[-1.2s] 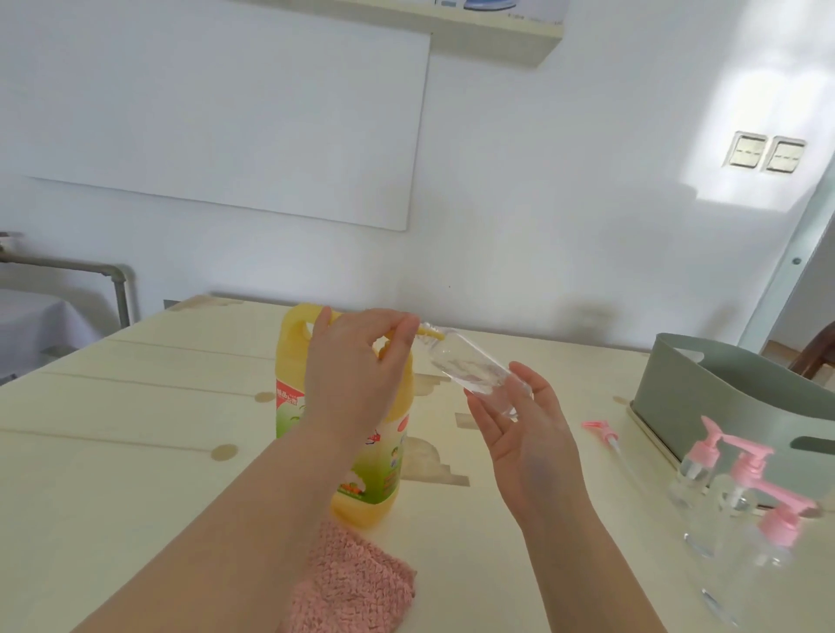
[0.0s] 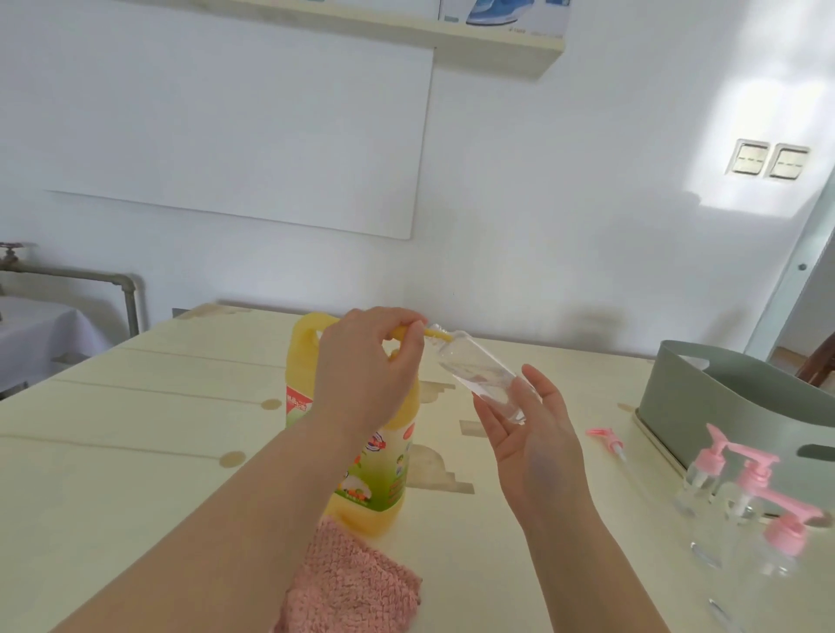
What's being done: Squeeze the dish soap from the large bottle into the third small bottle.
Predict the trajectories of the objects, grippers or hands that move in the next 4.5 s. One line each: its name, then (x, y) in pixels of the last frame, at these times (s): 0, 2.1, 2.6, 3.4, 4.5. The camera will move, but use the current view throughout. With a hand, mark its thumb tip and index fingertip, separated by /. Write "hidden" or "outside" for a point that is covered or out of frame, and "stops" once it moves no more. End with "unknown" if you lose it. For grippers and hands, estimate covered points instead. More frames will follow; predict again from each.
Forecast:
left hand: (417, 315)/(432, 322) (420, 324)/(354, 358) (421, 305)/(369, 366) (423, 322)/(388, 331) (421, 312)/(434, 319)
right hand: (511, 378)/(512, 361) (498, 376)/(493, 357) (502, 372)/(498, 355) (509, 390)/(505, 370) (494, 387)/(497, 365)

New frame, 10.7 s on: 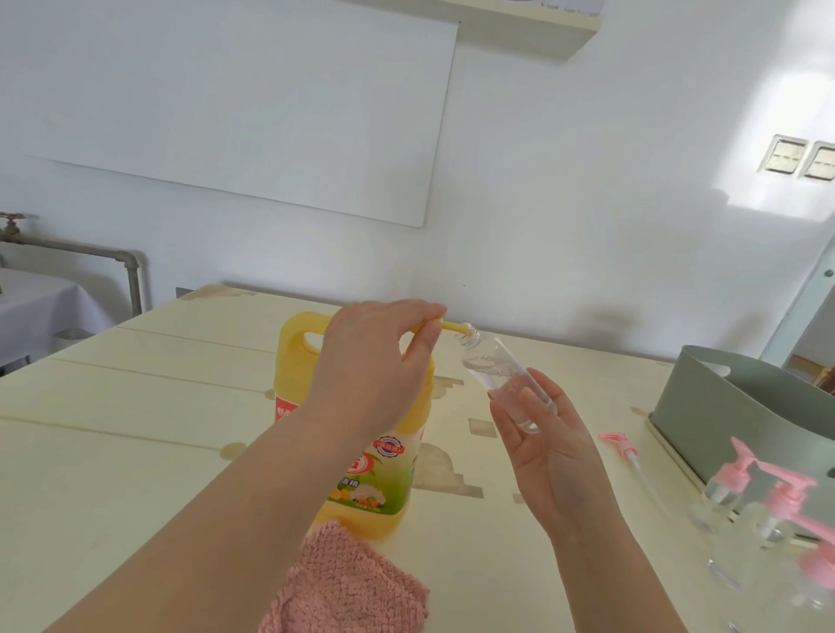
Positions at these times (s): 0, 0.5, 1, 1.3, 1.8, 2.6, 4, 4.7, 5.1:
small clear plastic bottle: (506, 378) (499, 383) (502, 384) (503, 379) (497, 387) (493, 379) (497, 384) (493, 394) (499, 380)
left hand: (432, 313)/(445, 297) (430, 320)/(445, 308) (432, 313)/(444, 300) (436, 313)/(446, 308) (428, 332)/(442, 324) (428, 337)/(441, 327) (431, 326)/(447, 314) (429, 338)/(443, 329) (436, 319)/(448, 310)
right hand: (525, 391)/(520, 370) (518, 394)/(515, 374) (522, 396)/(517, 374) (523, 392)/(518, 371) (517, 396)/(512, 379) (510, 391)/(512, 368) (516, 394)/(513, 374) (508, 401)/(509, 383) (519, 390)/(517, 371)

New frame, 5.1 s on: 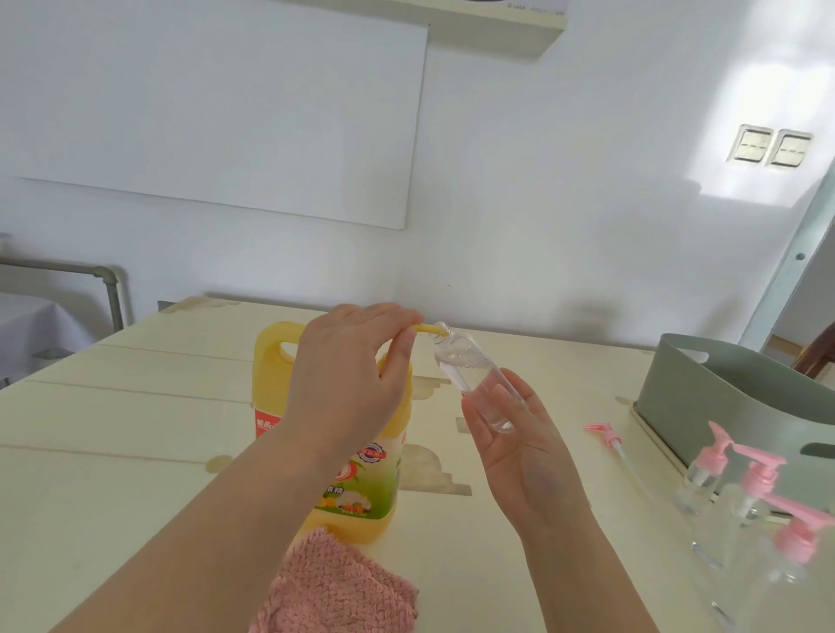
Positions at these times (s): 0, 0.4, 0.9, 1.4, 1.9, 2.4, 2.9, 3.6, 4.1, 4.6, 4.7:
small clear plastic bottle: (476, 378) (474, 385) (476, 384) (473, 384) (476, 390) (474, 385) (475, 391) (469, 397) (477, 385) (470, 395) (469, 398)
left hand: (408, 322)/(422, 313) (402, 335)/(415, 325) (405, 336)/(416, 320) (403, 336)/(415, 323) (406, 340)/(420, 324) (406, 328)/(420, 318) (408, 334)/(421, 325) (407, 342)/(419, 331) (411, 323)/(423, 313) (408, 338)/(421, 328) (407, 341)/(421, 330)
right hand: (495, 388)/(494, 369) (490, 394)/(488, 374) (495, 385)/(492, 374) (490, 393)/(487, 374) (493, 397)/(492, 377) (492, 391)/(491, 372) (491, 398)/(490, 378) (487, 402)/(484, 386) (494, 391)/(494, 374) (488, 402)/(486, 383) (485, 404)/(484, 386)

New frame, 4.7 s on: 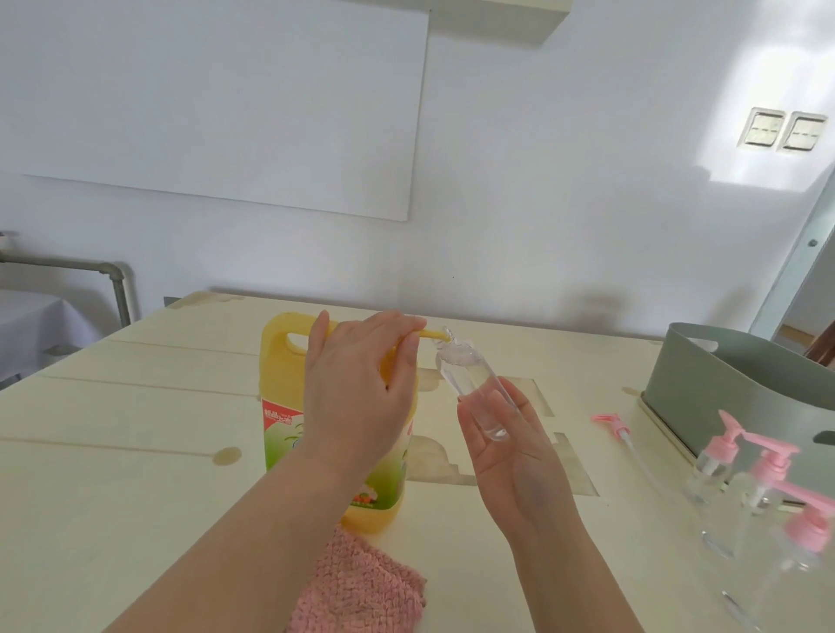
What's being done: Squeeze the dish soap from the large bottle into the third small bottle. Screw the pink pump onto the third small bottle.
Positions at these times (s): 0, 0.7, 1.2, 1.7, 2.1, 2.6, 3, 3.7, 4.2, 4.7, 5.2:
small clear plastic bottle: (475, 388) (477, 376) (470, 390) (444, 417) (488, 444) (530, 505) (525, 526) stops
pink pump with tube: (617, 427) (617, 427) (617, 427) (617, 427) (617, 427) (617, 427) (617, 427) (617, 427) (614, 438) (621, 453) (631, 486)
left hand: (412, 331)/(426, 320) (415, 316)/(425, 306) (414, 330)/(426, 318) (411, 319)/(435, 301) (410, 397)/(418, 361) (557, 507)/(539, 463) (548, 526)/(528, 485) stops
right hand: (491, 394)/(490, 376) (493, 381)/(492, 365) (485, 396)/(477, 383) (447, 442)/(441, 403) (487, 482)/(468, 436) (521, 543)/(518, 494) (553, 547)/(553, 507) (610, 488)/(626, 496) (600, 500)/(608, 482) (589, 512)/(610, 541) (623, 498)/(646, 489)

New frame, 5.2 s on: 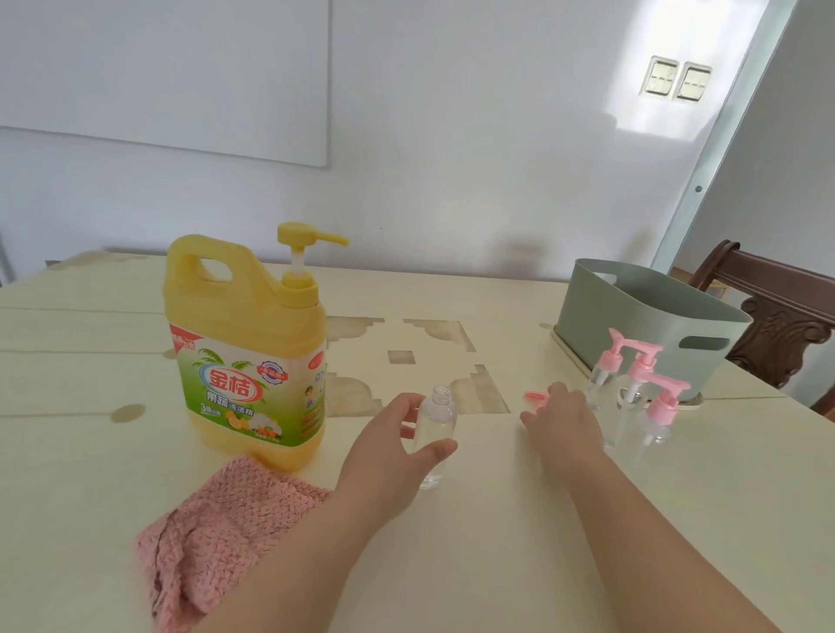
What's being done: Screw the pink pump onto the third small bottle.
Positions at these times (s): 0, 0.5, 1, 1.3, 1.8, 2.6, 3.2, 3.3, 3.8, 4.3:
pink pump with tube: (539, 402) (506, 310) (472, 283) (464, 330) (443, 380) (442, 382) (446, 377) (445, 379) (443, 382) (440, 384)
right hand: (529, 410)/(549, 401) (491, 326)/(479, 319) (455, 302)/(439, 286) (442, 349)/(430, 332) (435, 389)/(421, 361) (440, 389)/(455, 324) (420, 401)/(439, 350) (421, 392)/(440, 333) (440, 390)/(446, 333) (437, 390)/(437, 343)

